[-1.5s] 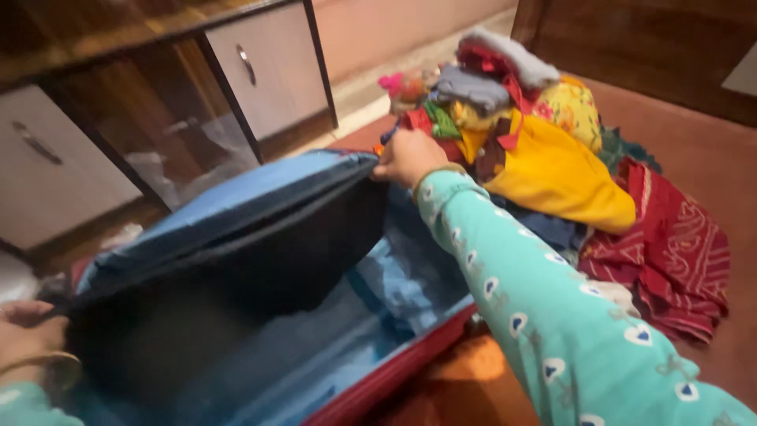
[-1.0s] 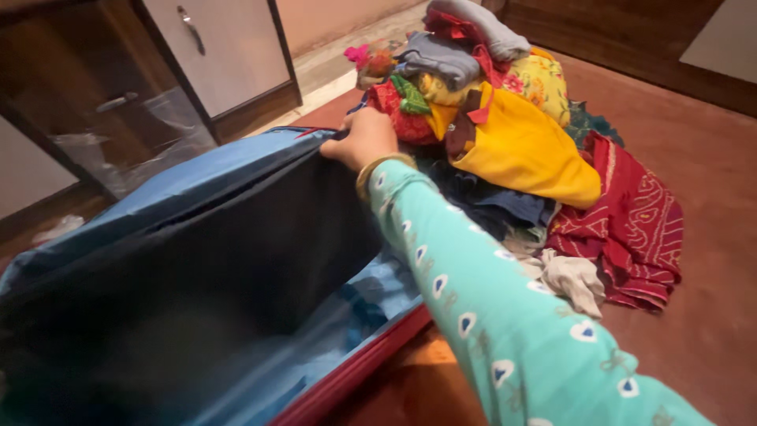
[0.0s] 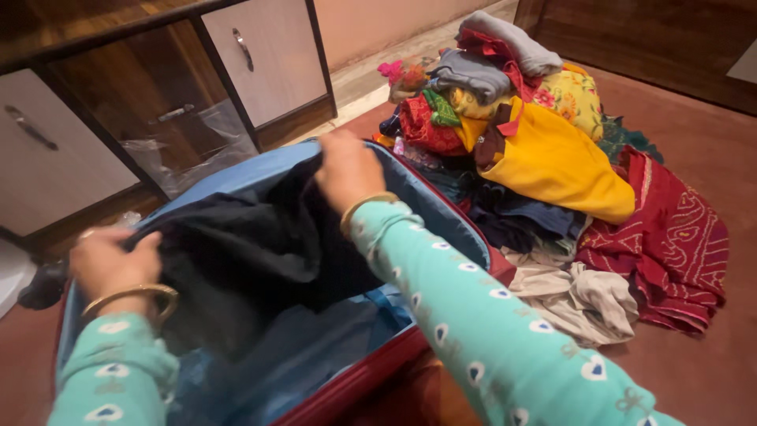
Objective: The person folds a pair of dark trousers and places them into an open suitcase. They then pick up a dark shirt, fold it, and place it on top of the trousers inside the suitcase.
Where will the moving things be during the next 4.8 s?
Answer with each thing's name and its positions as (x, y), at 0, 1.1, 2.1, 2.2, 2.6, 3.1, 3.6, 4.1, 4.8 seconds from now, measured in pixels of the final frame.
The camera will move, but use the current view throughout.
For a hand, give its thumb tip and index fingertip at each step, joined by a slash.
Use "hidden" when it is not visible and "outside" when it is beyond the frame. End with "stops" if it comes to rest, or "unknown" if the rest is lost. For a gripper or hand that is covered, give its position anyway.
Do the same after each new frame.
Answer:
dark charcoal trousers: (248, 260) (273, 283) (278, 268) (289, 261) (317, 227) (268, 216) (312, 303) (307, 323) (312, 318)
left hand: (155, 235)/(132, 241) (98, 271)/(78, 280) (178, 306)/(191, 265) (167, 336)/(215, 284) (214, 374)/(264, 340) (116, 302)/(136, 280) (220, 372)/(224, 371) (219, 396)/(186, 423) (226, 377)/(183, 405)
right hand: (328, 167)/(324, 149) (392, 160)/(402, 156) (327, 148)/(345, 143) (332, 122)/(350, 115) (354, 58)/(374, 53) (402, 67)/(415, 74) (413, 214)/(414, 204) (391, 234)/(411, 224) (404, 252)/(424, 232)

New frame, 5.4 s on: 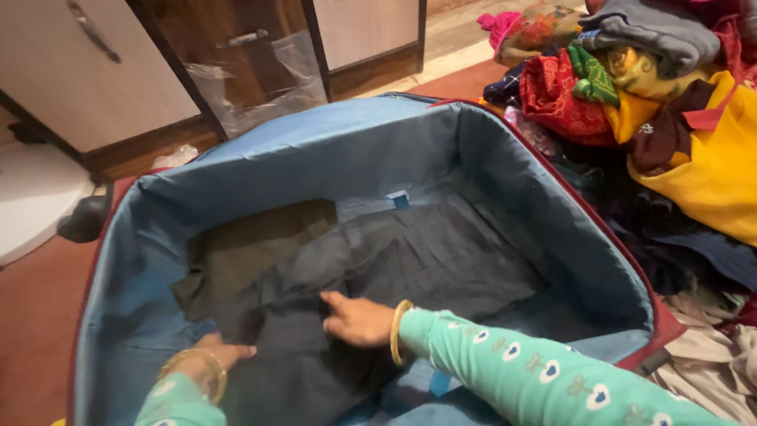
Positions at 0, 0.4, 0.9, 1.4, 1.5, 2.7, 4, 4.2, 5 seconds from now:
dark charcoal trousers: (367, 290) (365, 290) (365, 284) (367, 285) (354, 286) (395, 294) (397, 290) (393, 293) (382, 302)
left hand: (253, 349)/(216, 341) (249, 337)/(212, 345) (257, 339)/(238, 290) (237, 340)/(206, 335) (242, 350)/(213, 347) (324, 297)/(306, 277) (342, 291)/(310, 287) (339, 314)/(315, 317) (353, 263)/(337, 258)
right hand: (328, 324)/(326, 295) (332, 324)/(334, 293) (339, 322)/(339, 292) (319, 321)/(326, 286) (303, 324)/(310, 289) (363, 271)/(396, 262) (379, 287)/(396, 277) (394, 292)/(413, 254) (337, 245)/(328, 270)

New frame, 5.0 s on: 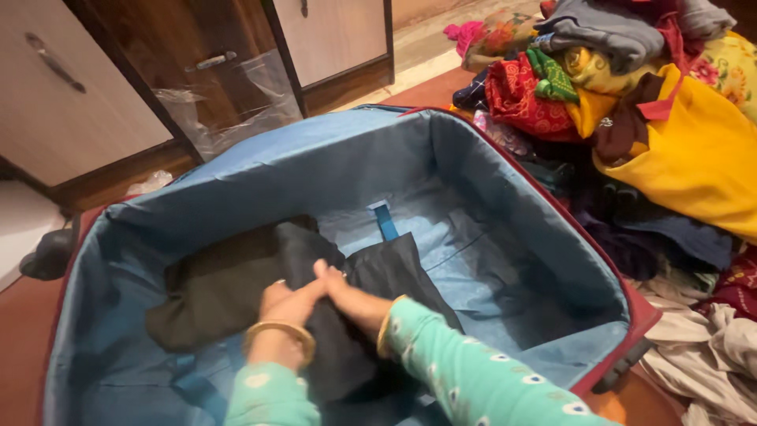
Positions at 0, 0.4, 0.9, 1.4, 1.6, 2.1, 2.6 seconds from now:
dark charcoal trousers: (361, 314) (392, 302) (379, 299) (392, 306) (392, 308) (360, 276) (316, 265)
left hand: (327, 276)/(312, 272) (374, 282)/(368, 249) (424, 357)/(396, 286) (385, 293)/(362, 253) (337, 271)/(338, 205) (314, 263)/(315, 236) (248, 245)/(243, 224)
right hand: (310, 260)/(303, 286) (405, 265)/(412, 256) (397, 271)/(430, 265) (386, 269)/(397, 266) (366, 270)/(362, 239) (382, 272)/(374, 241) (384, 211)/(391, 192)

